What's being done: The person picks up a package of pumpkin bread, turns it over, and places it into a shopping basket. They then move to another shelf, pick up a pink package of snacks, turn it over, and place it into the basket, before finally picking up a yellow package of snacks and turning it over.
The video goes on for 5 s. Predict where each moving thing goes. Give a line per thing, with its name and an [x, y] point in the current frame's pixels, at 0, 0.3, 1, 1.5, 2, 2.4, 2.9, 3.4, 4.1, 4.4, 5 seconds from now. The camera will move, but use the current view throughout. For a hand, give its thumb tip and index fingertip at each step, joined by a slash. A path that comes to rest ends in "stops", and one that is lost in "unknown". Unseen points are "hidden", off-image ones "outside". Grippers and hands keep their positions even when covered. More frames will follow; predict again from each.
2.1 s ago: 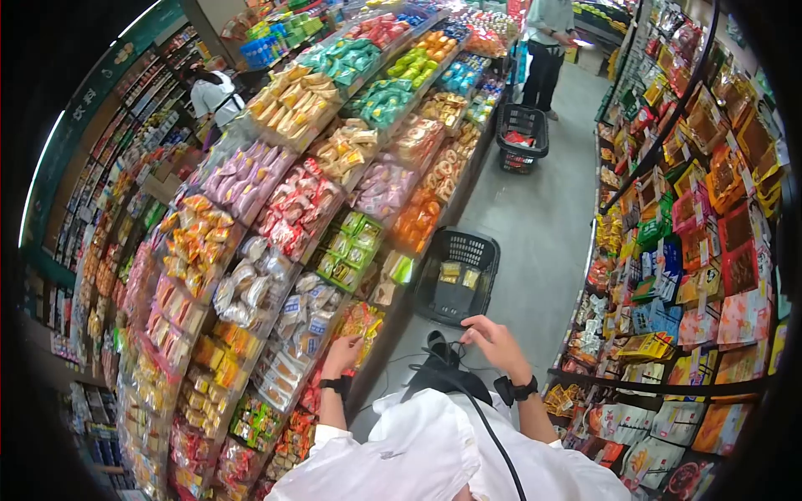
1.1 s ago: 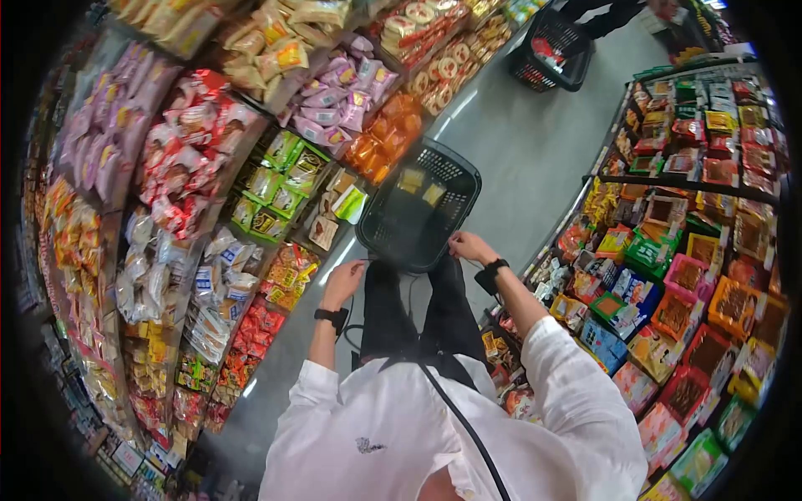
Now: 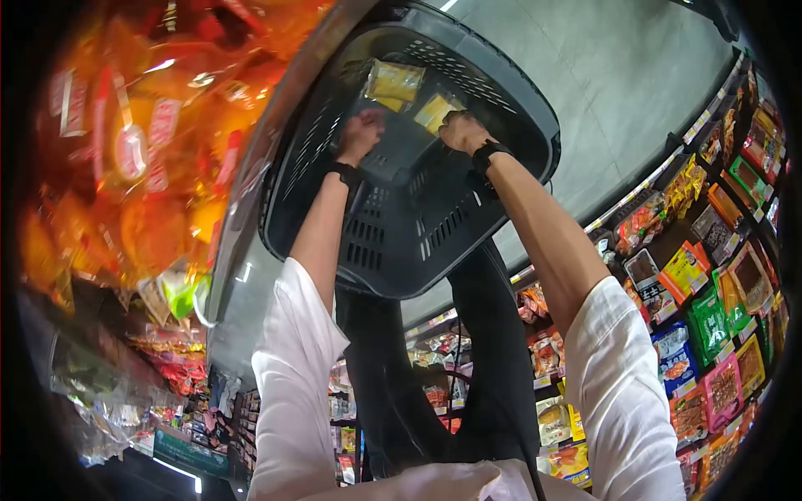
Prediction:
yellow pumpkin bread package: [435, 114] [435, 113] [432, 126] [452, 130] [460, 331] outside hidden outside outside outside outside
yellow pumpkin bread package: [395, 83] [395, 83] [413, 83] [427, 100] [377, 372] hidden hidden outside outside outside [185, 492]
yellow pumpkin bread package: [387, 103] [387, 103] [400, 104] [400, 109] [291, 376] hidden hidden outside outside outside [187, 493]
left hand: [375, 121]/[382, 113] [392, 105]/[387, 86] [392, 98]/[392, 98] [413, 99]/[404, 95] [333, 412]/[316, 343] unknown
right hand: [442, 126]/[445, 127] [440, 131]/[448, 126] [436, 131]/[436, 120] [452, 140]/[453, 138] [461, 349]/[478, 335] outside unknown

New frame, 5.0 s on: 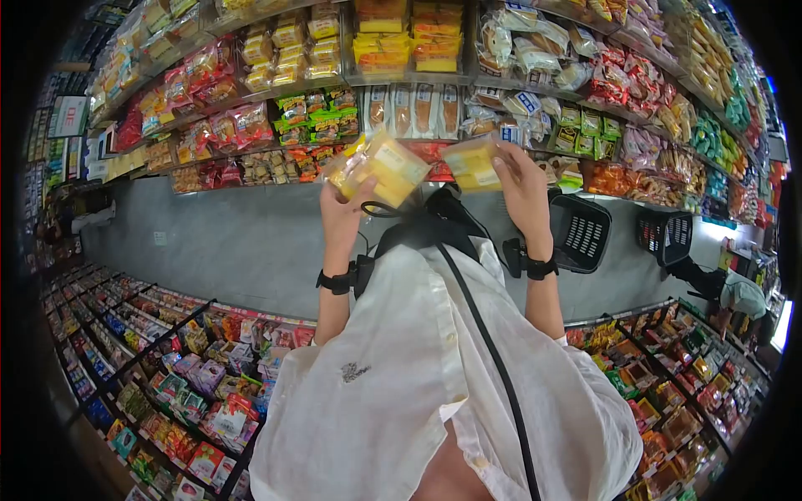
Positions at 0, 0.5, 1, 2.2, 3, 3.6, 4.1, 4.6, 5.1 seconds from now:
yellow pumpkin bread package: [474, 164] [505, 130] [469, 121] [420, 98] [421, 99] [438, 50] [429, 50] stops
yellow pumpkin bread package: [390, 170] [423, 134] [428, 126] [363, 151] [380, 150] [348, 135] [349, 116] [417, 128] [352, 125]
yellow pumpkin bread package: [350, 173] [386, 130] [408, 104] [331, 138] [344, 132] [313, 136] [322, 131] [349, 129] [329, 151]
left hand: [372, 176]/[359, 159] [410, 133]/[393, 115] [435, 121]/[419, 68] [351, 142]/[358, 107] [365, 133]/[368, 108] [329, 129]/[327, 111] [330, 116]/[333, 95] [344, 122]/[354, 104] [338, 146]/[339, 125]
right hand: [498, 160]/[497, 142] [532, 126]/[535, 109] [505, 131]/[493, 119] [443, 121]/[441, 133] [456, 113]/[449, 132] [454, 64]/[471, 54] [360, 169]/[360, 99] [421, 141]/[421, 135] [374, 137]/[401, 111]

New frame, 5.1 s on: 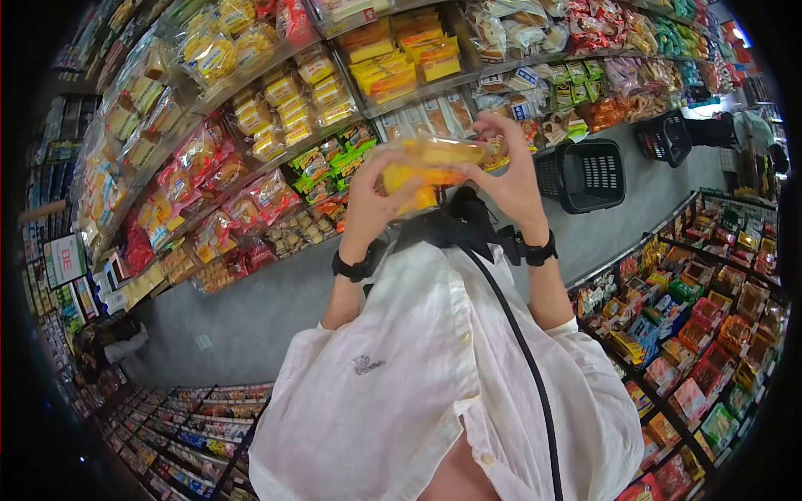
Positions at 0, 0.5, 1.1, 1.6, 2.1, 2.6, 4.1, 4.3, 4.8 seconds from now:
yellow pumpkin bread package: [439, 153] [453, 141] [452, 128] [442, 59] stops
yellow pumpkin bread package: [409, 187] [408, 186] [400, 174] [388, 173] [433, 129] [462, 134] [405, 77] stops
left hand: [417, 179]/[408, 158] [419, 191]/[407, 162] [394, 168]/[390, 155] [375, 164]/[370, 149] [422, 128]/[400, 104] [441, 130]/[436, 110] [471, 165]/[471, 155] [530, 201]/[531, 192] [614, 256]/[614, 248]
right hand: [465, 158]/[476, 124] [473, 154]/[487, 136] [468, 141]/[467, 123] [462, 74]/[476, 40] [450, 147]/[458, 123] [496, 124]/[497, 118] [585, 232]/[579, 222] [611, 265]/[605, 257] [639, 314]/[637, 306]

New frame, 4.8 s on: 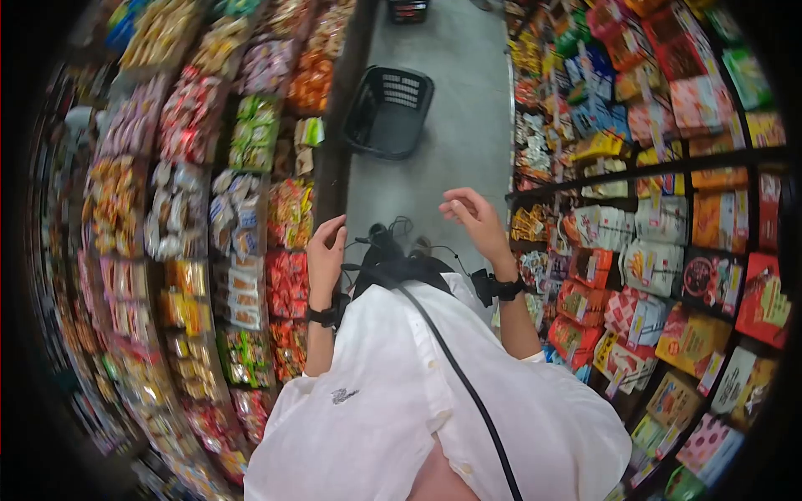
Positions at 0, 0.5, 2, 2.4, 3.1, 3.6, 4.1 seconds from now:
left hand: [343, 230]/[342, 219] [412, 118]/[415, 116] outside outside outside outside outside
right hand: [454, 202]/[447, 198] [530, 128]/[526, 124] [596, 16]/[603, 27] [599, 10]/[602, 22] outside outside outside

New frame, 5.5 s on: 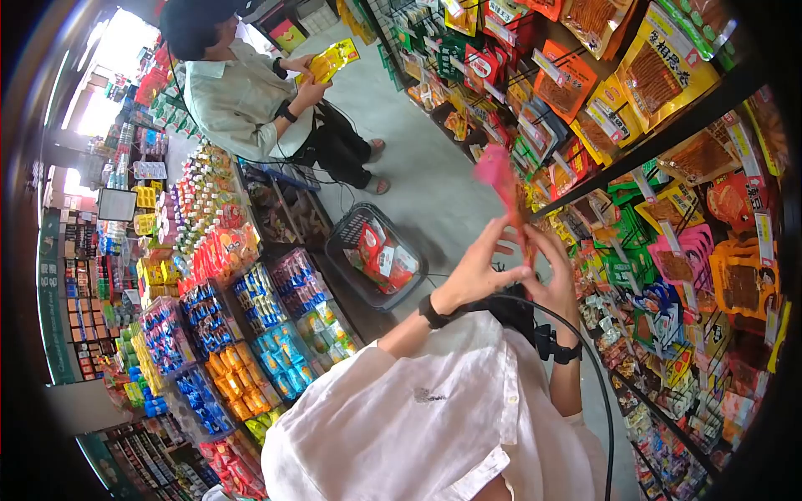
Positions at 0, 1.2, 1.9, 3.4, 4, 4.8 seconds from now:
pink snack package: [506, 198] [538, 234] [532, 247] [529, 259] [559, 282] [600, 318]
left hand: [529, 266]/[521, 219] [502, 256]/[508, 236] [497, 263]/[503, 244] [500, 270]/[506, 252] [528, 289]/[535, 265] [567, 324]/[567, 316]
right hand: [520, 266]/[528, 229] [547, 269]/[561, 243] [547, 279]/[556, 259] [543, 291]/[556, 269] [563, 318]/[579, 299] [606, 348]/[617, 325]

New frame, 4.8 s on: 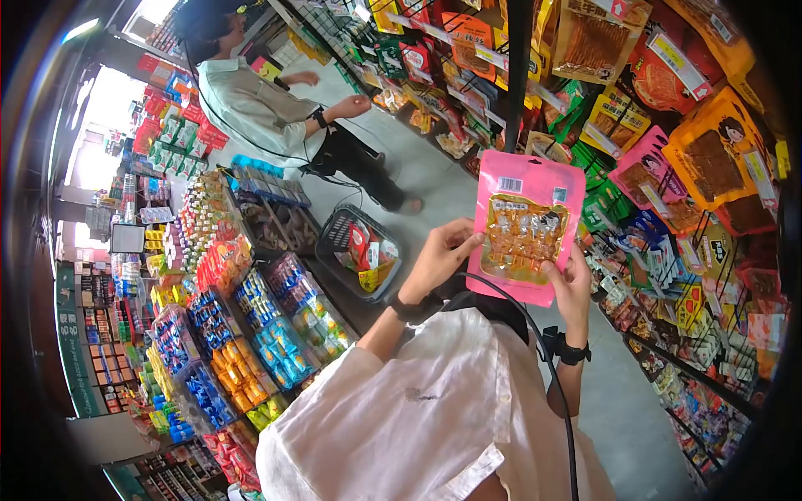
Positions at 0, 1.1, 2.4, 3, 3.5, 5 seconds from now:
pink snack package: [525, 228] [540, 204] [629, 207] [628, 194] [651, 179] [658, 158]
orange-yellow snack package: [716, 152] [716, 152] [716, 152] [716, 152] [716, 152] [718, 167]
left hand: [482, 237]/[484, 232] [532, 200]/[535, 199] unknown
right hand: [545, 261]/[555, 237] [552, 228]/[564, 208] [655, 213]/[654, 213] [652, 198]/[650, 192] [667, 181]/[664, 181] [723, 210]/[726, 211]

